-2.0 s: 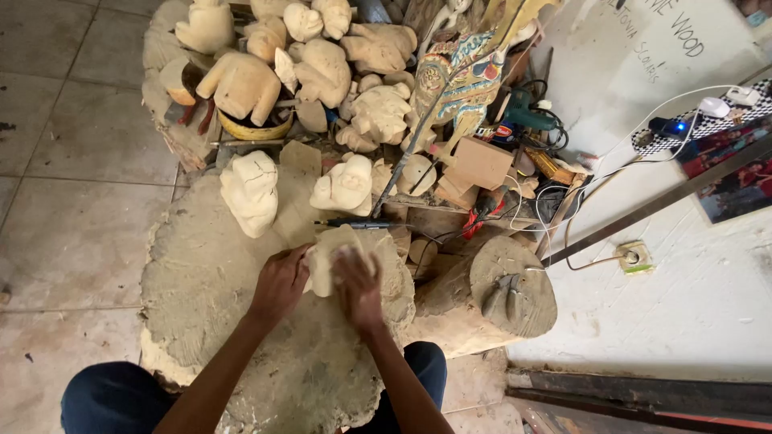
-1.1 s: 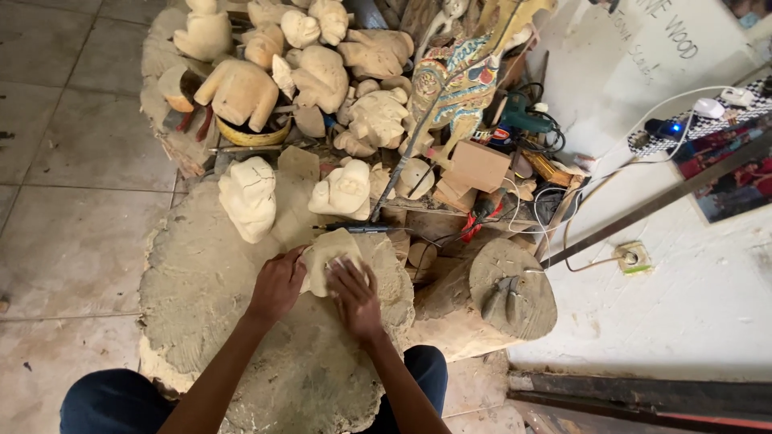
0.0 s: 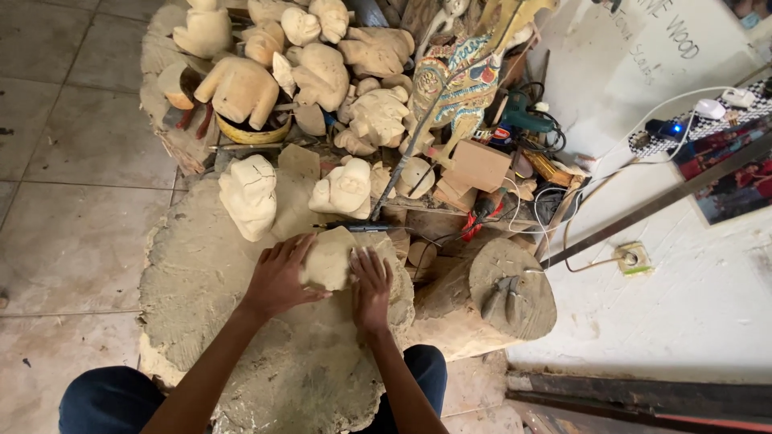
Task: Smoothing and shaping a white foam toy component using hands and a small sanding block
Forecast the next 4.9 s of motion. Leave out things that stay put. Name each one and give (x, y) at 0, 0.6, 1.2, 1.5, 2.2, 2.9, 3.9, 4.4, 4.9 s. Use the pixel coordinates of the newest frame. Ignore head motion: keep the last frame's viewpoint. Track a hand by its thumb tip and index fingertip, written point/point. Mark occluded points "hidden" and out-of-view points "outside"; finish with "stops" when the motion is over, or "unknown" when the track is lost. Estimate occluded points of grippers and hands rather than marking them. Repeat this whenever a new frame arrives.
small pale blue sanding pad: (357, 256) (349, 259) (348, 262) (351, 253) (356, 249) (345, 252) (374, 242) (373, 242) (363, 243)
left hand: (329, 294)/(316, 233) (326, 298)/(314, 238) (326, 294)/(308, 249) (320, 284)/(302, 238) (332, 293)/(326, 242) (326, 289)/(322, 237) (336, 289)/(335, 238) stops
right hand: (346, 279)/(343, 263) (338, 280)/(334, 266) (339, 289)/(334, 269) (339, 273)/(335, 256) (357, 270)/(349, 252) (336, 277)/(329, 262) (364, 263)/(360, 249) (361, 265)/(358, 249) (353, 264)/(347, 253)

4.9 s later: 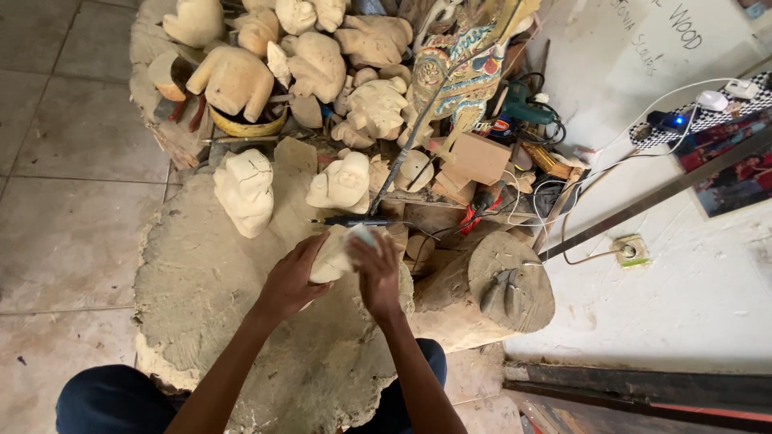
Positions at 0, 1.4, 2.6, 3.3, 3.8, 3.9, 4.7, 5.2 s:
left hand: (333, 287)/(328, 233) (334, 284)/(332, 232) (331, 287)/(318, 235) (331, 286)/(303, 228) (335, 281)/(332, 224) (335, 280)/(328, 225) (341, 288)/(336, 222) (337, 288)/(329, 222)
right hand: (352, 260)/(345, 248) (349, 257)/(344, 249) (357, 270)/(351, 252) (354, 261)/(347, 246) (355, 254)/(350, 243) (360, 252)/(355, 239) (359, 250)/(354, 237) (359, 246)/(355, 234)

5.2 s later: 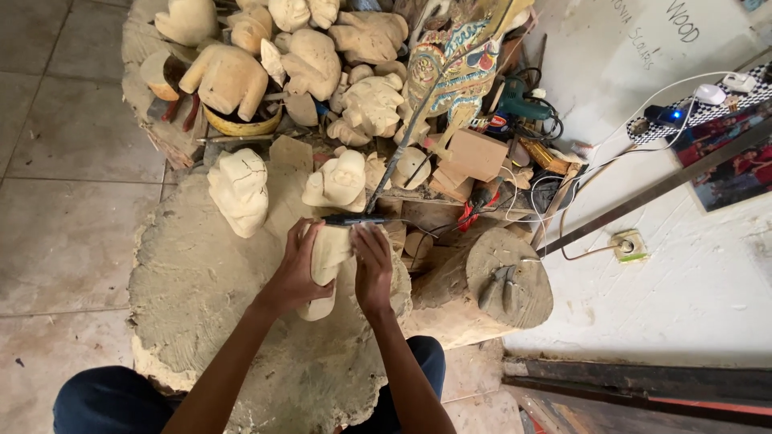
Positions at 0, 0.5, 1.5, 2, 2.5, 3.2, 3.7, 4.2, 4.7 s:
small pale blue sanding pad: (361, 231) (357, 235) (349, 243) (341, 243) (340, 240) (352, 239) stops
right hand: (355, 245)/(350, 233) (350, 249)/(347, 245) (339, 258)/(331, 249) (334, 257)/(327, 248) (335, 258)/(328, 248) (341, 252)/(335, 244) (343, 252)/(338, 241) (339, 257)/(334, 245) (349, 254)/(342, 247)

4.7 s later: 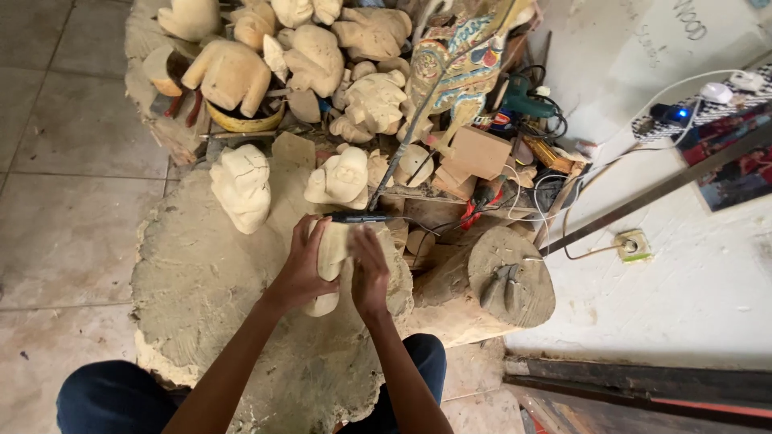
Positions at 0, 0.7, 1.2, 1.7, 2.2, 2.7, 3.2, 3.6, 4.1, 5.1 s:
small pale blue sanding pad: (358, 234) (367, 226) (363, 231) (361, 233) (366, 231) (361, 233) (364, 228) (366, 234) (353, 245) (360, 250)
left hand: (339, 284)/(333, 219) (342, 283)/(336, 218) (341, 284)/(334, 218) (339, 285)/(332, 218) (341, 283)/(330, 217) (341, 283)/(332, 216) (338, 287)/(331, 214) (335, 291)/(334, 214) (330, 301)/(347, 234) (334, 307)/(330, 236)
right hand: (353, 250)/(346, 243) (360, 241)/(354, 230) (360, 246)/(354, 236) (356, 247)/(349, 238) (358, 245)/(352, 235) (352, 245)/(347, 235) (364, 240)/(358, 227) (371, 243)/(363, 230) (352, 261)/(348, 249) (352, 266)/(350, 253)

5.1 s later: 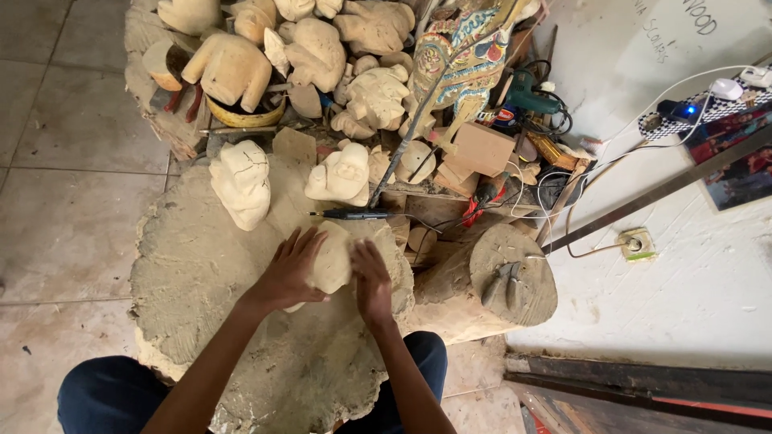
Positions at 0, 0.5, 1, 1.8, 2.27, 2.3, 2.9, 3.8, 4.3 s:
small pale blue sanding pad: (358, 247) (342, 252) (339, 252) (348, 245) (358, 239) (356, 240) (346, 247) (341, 254) (337, 252)
left hand: (332, 304)/(328, 233) (320, 288)/(310, 233) (321, 296)/(313, 233) stops
right hand: (351, 264)/(348, 251) (333, 274)/(328, 263) (330, 271)/(326, 260) (339, 258)/(334, 252) (346, 253)/(340, 246) (350, 251)/(343, 244) (337, 260)/(332, 247) (332, 275)/(328, 261) (326, 274)/(321, 260)

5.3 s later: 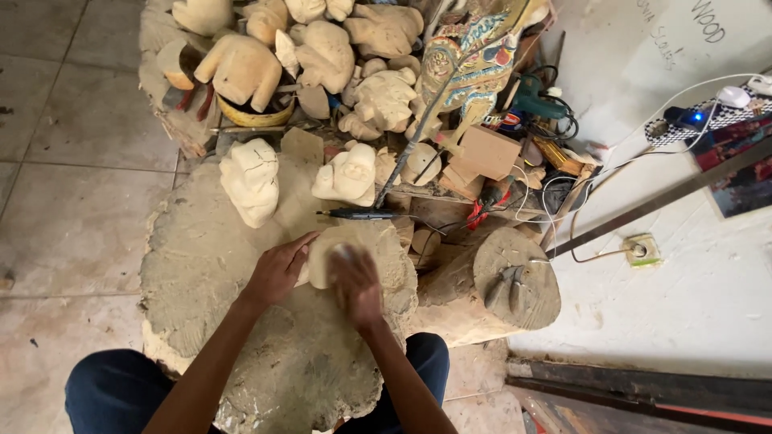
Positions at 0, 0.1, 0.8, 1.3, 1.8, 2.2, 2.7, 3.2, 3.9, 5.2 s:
pale carved toy piece: (327, 256) (328, 255) (332, 257) (332, 256) (330, 256) (330, 256) (330, 256) (330, 256) (327, 255) (330, 273)
small pale blue sanding pad: (343, 253) (342, 253) (360, 242) (366, 238) (355, 240) (352, 244) (357, 241) (360, 240) (341, 249) (343, 242)
left hand: (300, 248)/(318, 231) (302, 249)/(318, 230) (300, 248)/(318, 228) (299, 248)/(316, 229) (299, 250)/(315, 230) (301, 250)/(317, 230) (300, 251)/(317, 230) (299, 250)/(316, 229) (301, 251)/(316, 231) (332, 262)/(339, 237)
right hand: (326, 273)/(324, 262) (326, 274)/(320, 263) (351, 253)/(345, 244) (359, 247)/(353, 235) (348, 253)/(339, 246) (342, 259)/(335, 247) (347, 249)/(339, 241) (354, 253)/(345, 238) (334, 268)/(327, 259) (308, 309)/(355, 257)

